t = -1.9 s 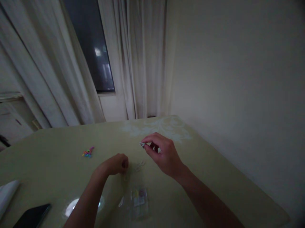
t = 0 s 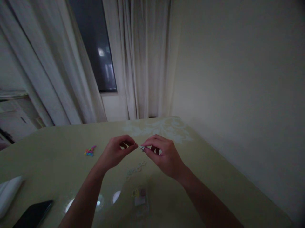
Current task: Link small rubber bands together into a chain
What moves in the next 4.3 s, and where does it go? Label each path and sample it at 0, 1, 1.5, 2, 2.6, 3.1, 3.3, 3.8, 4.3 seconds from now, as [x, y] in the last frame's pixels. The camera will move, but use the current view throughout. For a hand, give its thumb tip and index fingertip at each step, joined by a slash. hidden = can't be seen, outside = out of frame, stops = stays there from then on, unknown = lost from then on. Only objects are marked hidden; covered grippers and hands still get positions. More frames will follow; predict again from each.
bunch of pale green rubber bands: [142, 149] hidden hidden [145, 158] [145, 147] [143, 149] [144, 148] [145, 146] [148, 143]
left hand: [137, 145]/[134, 147] [129, 172]/[129, 170] [130, 171]/[130, 173] [126, 172]/[124, 173] [135, 150]/[135, 148] [140, 148]/[145, 147] [139, 148]/[147, 145] [141, 145]/[145, 144] [142, 145]/[152, 139]

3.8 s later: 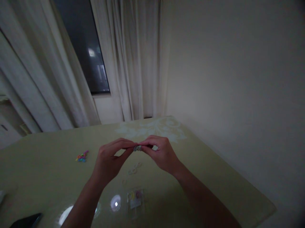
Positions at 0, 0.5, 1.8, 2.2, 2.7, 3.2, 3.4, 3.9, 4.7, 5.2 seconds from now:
left hand: [134, 147]/[138, 146] [134, 147]/[144, 141] [126, 171]/[127, 173] [127, 172]/[126, 173] [132, 146]/[133, 143] [137, 149]/[138, 148] [139, 150]/[138, 150] [139, 149]/[138, 150] [133, 151]/[134, 151] [136, 149]/[138, 147]
right hand: [139, 147]/[136, 146] [142, 143]/[138, 142] [142, 146]/[141, 146] [142, 148]/[140, 148] [139, 147]/[137, 146] [142, 144]/[141, 144] [141, 145]/[142, 146] [145, 145]/[140, 143] [142, 146]/[139, 146] [142, 146]/[141, 146]

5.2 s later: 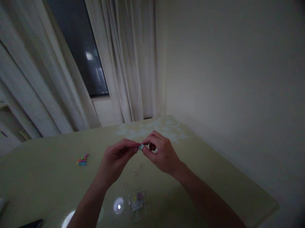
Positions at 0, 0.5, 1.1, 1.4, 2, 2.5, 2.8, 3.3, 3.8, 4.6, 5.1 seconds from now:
bunch of pale green rubber bands: [141, 147] [141, 148] [142, 147] [142, 146] [143, 147] [142, 149] [142, 154] [142, 152] [139, 158] [143, 157] [141, 156]
left hand: [137, 150]/[139, 148] [138, 150]/[137, 147] [138, 150]/[139, 148] [139, 150]/[140, 147] [142, 148]/[139, 147] [141, 151]/[138, 150] [142, 157]/[138, 155] [139, 156]/[138, 153] [143, 163]/[145, 148] [137, 159]/[147, 147] [141, 161]/[143, 149]
right hand: [143, 147]/[142, 147] [143, 147]/[142, 148] [143, 147]/[142, 148] [144, 147]/[142, 147] [144, 147]/[140, 145] [143, 149]/[138, 147] [142, 152]/[139, 151] [143, 151]/[139, 150] [141, 157]/[137, 156] [144, 157]/[141, 155] [144, 156]/[141, 154]

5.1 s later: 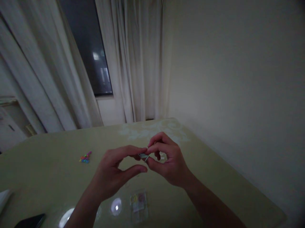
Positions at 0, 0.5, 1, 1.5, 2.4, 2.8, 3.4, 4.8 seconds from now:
bunch of pale green rubber bands: [144, 157] [145, 159] [145, 158] [139, 188] [136, 215] stops
small pink rubber band: [142, 167] [142, 167] [142, 167] [142, 167] [142, 167] [142, 166] [137, 172] [127, 171]
small pink rubber band: [137, 174] [137, 174] [137, 174] [137, 174] [137, 174] [137, 174] [135, 174] [125, 172]
small pink rubber band: [127, 185] [127, 185] [127, 185] hidden hidden hidden [128, 179] [128, 171]
left hand: [144, 163]/[147, 151] [140, 159]/[148, 156] [141, 160]/[145, 159] [132, 163]/[135, 163] [121, 174]/[124, 174] [120, 176]/[124, 178] [126, 181]/[129, 183] [127, 173]/[128, 171]
right hand: [147, 158]/[144, 155] [147, 160]/[144, 157] [145, 161]/[145, 160] [141, 184]/[140, 184] [136, 204]/[136, 205] [144, 168]/[143, 167] [139, 173]/[139, 171] [126, 174]/[130, 174]

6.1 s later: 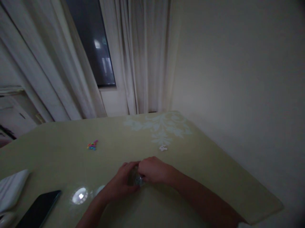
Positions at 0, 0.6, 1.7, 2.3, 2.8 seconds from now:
bunch of pale green rubber bands: [138, 181] [137, 173] hidden hidden hidden
small clear plastic box: [139, 178] [141, 169] [142, 166] [149, 149] [176, 137]
clear lid with white label: [163, 148] [149, 155] [142, 163] [149, 147] [176, 135]
left hand: [135, 186]/[140, 164] [136, 176]/[137, 158] [140, 174]/[141, 159] [134, 166]/[135, 152] [138, 172]/[143, 161]
right hand: [144, 176]/[144, 178] [150, 159]/[147, 154] [141, 175]/[142, 162] [149, 154]/[150, 143] [137, 158]/[137, 144]

